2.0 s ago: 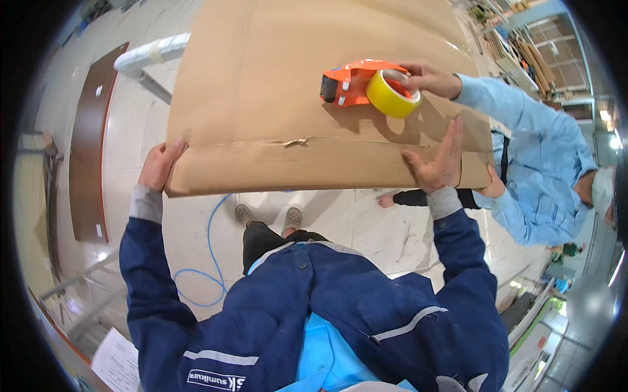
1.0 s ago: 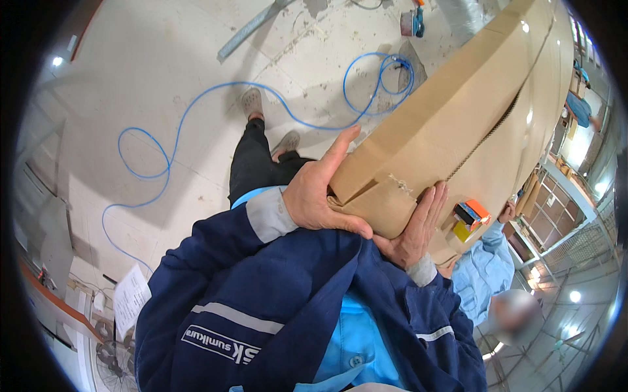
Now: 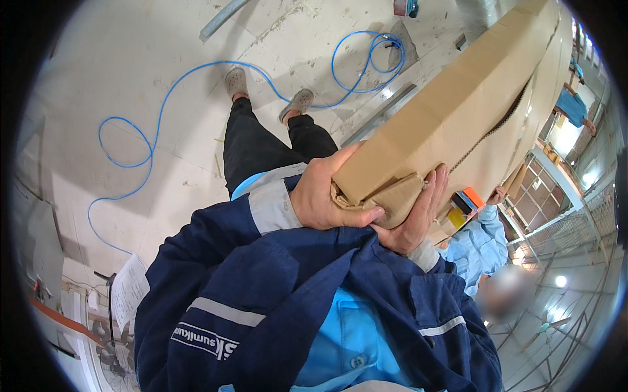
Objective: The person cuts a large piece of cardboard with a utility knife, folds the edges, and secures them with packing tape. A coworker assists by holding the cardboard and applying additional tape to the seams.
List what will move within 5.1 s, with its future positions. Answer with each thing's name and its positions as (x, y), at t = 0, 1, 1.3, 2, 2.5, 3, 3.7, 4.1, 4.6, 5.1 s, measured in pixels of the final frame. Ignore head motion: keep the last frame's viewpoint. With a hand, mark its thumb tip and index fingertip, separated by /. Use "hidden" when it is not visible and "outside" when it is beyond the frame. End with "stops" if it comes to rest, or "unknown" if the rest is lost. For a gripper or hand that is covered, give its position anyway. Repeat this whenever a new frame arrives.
large brown cardboard sheet: (461, 127) (409, 205) (405, 215) (398, 221) (374, 202) (394, 225) (380, 254) (375, 248) (384, 233) (384, 227)
green utility knife: hidden hidden hidden hidden hidden hidden hidden (296, 303) (262, 310) (240, 292)
left hand: (376, 225)/(376, 147) (260, 174)/(258, 133) (268, 172)/(266, 129) (237, 221)/(247, 167) (250, 225)/(241, 175) (263, 244)/(242, 216) (265, 252)/(261, 242) (257, 241)/(253, 228) (249, 208)/(248, 201) (265, 204)/(265, 196)
right hand: (370, 209)/(433, 172) (391, 241)/(412, 243) (396, 241)/(416, 239) (393, 258)/(402, 254) (332, 278)/(332, 265) (271, 230)/(275, 226) (270, 266)/(273, 264) (301, 318)/(308, 300) (258, 330)/(247, 311) (224, 307)/(248, 288)

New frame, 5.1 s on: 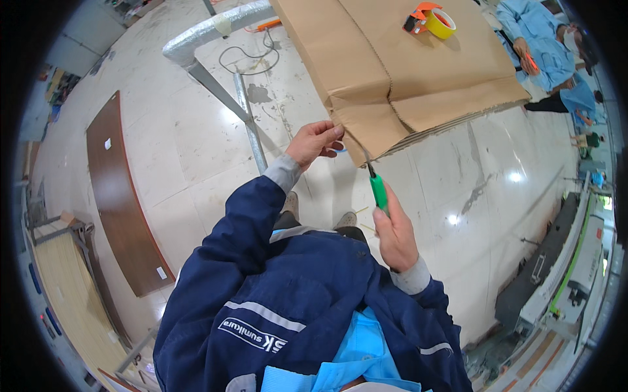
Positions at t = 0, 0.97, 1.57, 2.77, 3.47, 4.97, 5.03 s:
large brown cardboard sheet: (402, 59) (392, 70) (397, 55) (413, 41) (399, 35) (415, 40) (415, 37)
green utility knife: (378, 189) (418, 251) (409, 121) (337, 112) (367, 89) (416, 86) (409, 90)
left hand: (339, 128)/(342, 130) (340, 130)/(341, 132) (349, 128)/(351, 126) (317, 132)/(325, 139) (331, 127)/(333, 138) (400, 120)/(379, 130) (400, 119)/(380, 130)
right hand: (377, 214)/(383, 182) (407, 261)/(420, 245) (422, 137)/(418, 117) (361, 115)/(356, 111) (386, 90)/(371, 84) (432, 87)/(418, 81) (426, 88)/(412, 82)

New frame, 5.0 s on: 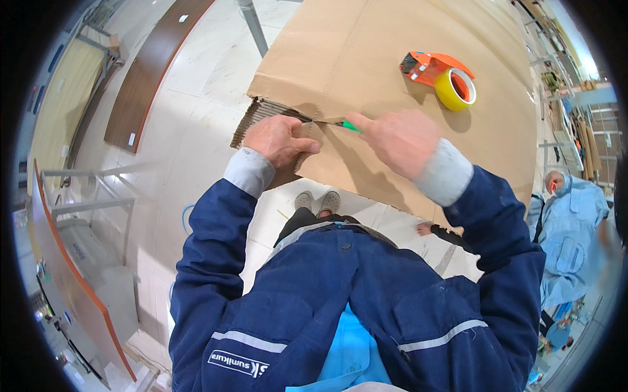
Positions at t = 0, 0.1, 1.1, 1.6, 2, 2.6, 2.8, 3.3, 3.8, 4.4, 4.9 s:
large brown cardboard sheet: (402, 88) (403, 84) (400, 106) (401, 92) (396, 91) (402, 100) (406, 101) (406, 104) (412, 107) (419, 118) (419, 118)
green utility knife: (348, 124) (337, 123) (404, 151) (390, 136) (401, 141) (426, 161) (444, 173) (444, 174) (461, 184) (471, 189) (510, 219)
long cardboard offcut strip: (368, 171) (361, 169) (369, 165) (368, 165) (382, 179) (393, 188) (397, 190) (402, 190) (420, 198) (431, 205) (480, 231)
left hand: (316, 149)/(294, 145) (316, 148)/(292, 145) (314, 166)/(296, 158) (329, 155)/(317, 133) (331, 152)/(324, 145) (317, 143)/(312, 142) (316, 145)/(312, 141) (310, 149)/(307, 143) (312, 156)/(295, 143) (441, 209)/(424, 186) (441, 219)/(427, 211)
right hand: (366, 136)/(357, 122) (359, 133)/(351, 119) (417, 166)/(406, 144) (403, 149)/(395, 130) (414, 154)/(405, 134) (441, 169)/(432, 157) (455, 181)/(447, 167) (459, 189)/(447, 168) (471, 196)/(465, 179) (480, 202)/(474, 184) (513, 229)/(509, 215)

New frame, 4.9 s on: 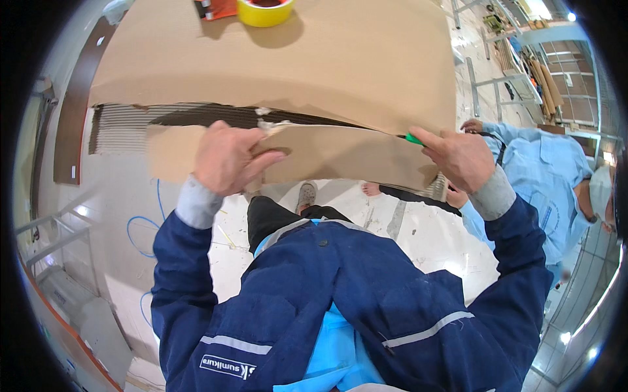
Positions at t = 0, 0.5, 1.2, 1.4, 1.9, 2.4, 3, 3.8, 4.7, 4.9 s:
large brown cardboard sheet: (280, 59) (280, 59) (280, 59) (280, 59) (280, 59) (280, 59) (259, 71) (264, 37) (229, 40) (185, 31)
green utility knife: (414, 138) (425, 143) (475, 173) (487, 173) (318, 210) (259, 197) (289, 238) (234, 253) hidden hidden
long cardboard offcut strip: (299, 154) (368, 179) (350, 173) (277, 210) (194, 301) (195, 279) hidden hidden hidden hidden
left hand: (280, 158)/(260, 152) (274, 176)/(258, 166) (222, 196)/(215, 183) (184, 249)/(181, 241) (201, 296)/(193, 303) (152, 196)/(164, 197) (101, 106)/(130, 95) (118, 87)/(137, 77) (130, 92)/(139, 82) (105, 73)/(116, 40)
right hand: (424, 151)/(411, 132) (443, 156)/(431, 138) (482, 184)/(475, 165) (495, 187)/(486, 165) (335, 229)/(318, 221) (267, 212)/(259, 186) (285, 237)/(292, 227) (223, 249)/(240, 250) (209, 254)/(219, 256) (240, 223)/(246, 216)

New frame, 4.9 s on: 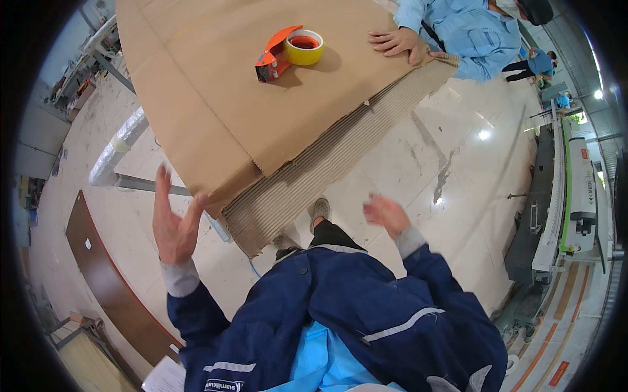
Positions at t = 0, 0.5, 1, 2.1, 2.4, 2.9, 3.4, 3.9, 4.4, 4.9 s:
large brown cardboard sheet: (270, 103) (269, 96) (267, 104) (226, 87) (230, 90) (241, 96) (254, 72) (262, 66) (253, 75) (245, 62)
left hand: (208, 188)/(186, 162) (310, 115)/(320, 87) (274, 147)/(285, 119) (214, 183)/(198, 174) (205, 174)/(186, 176) (203, 162)/(213, 182) (190, 176)/(202, 179) (182, 180)/(193, 179) (181, 177)/(183, 175) (257, 158)/(242, 128)
right hand: (375, 199)/(367, 199) (317, 157)/(299, 154) (316, 136)/(294, 133) (320, 100)/(294, 98) (307, 98)/(292, 102) (307, 96)/(292, 100) (331, 84)/(326, 86) (361, 69)/(359, 71) (275, 133)/(285, 94) (253, 118)/(276, 115)

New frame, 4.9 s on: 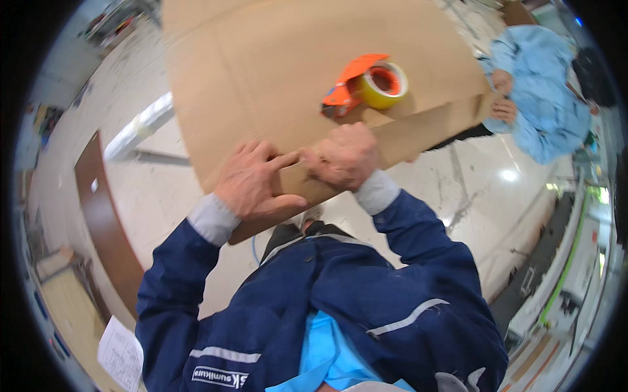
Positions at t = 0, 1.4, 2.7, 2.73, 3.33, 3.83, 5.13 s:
large brown cardboard sheet: (309, 83) (318, 78) (269, 46) (259, 44) (198, 80) (198, 80) (225, 87)
orange tape dispenser with yellow roll: (365, 85) (365, 85) (228, 123) (221, 138) (197, 151) (188, 197) (246, 168)
left hand: (297, 201)/(288, 158) (296, 207)/(299, 170) (226, 215)/(237, 203) (217, 220)/(232, 205) (161, 227)/(185, 215) (182, 233)/(190, 227) (237, 194)/(233, 191)
right hand: (303, 156)/(329, 158) (439, 110)/(473, 92) (258, 104)/(221, 125) (250, 113)/(215, 133) (219, 109)/(197, 99) (222, 183)/(172, 124) (305, 159)/(238, 107)

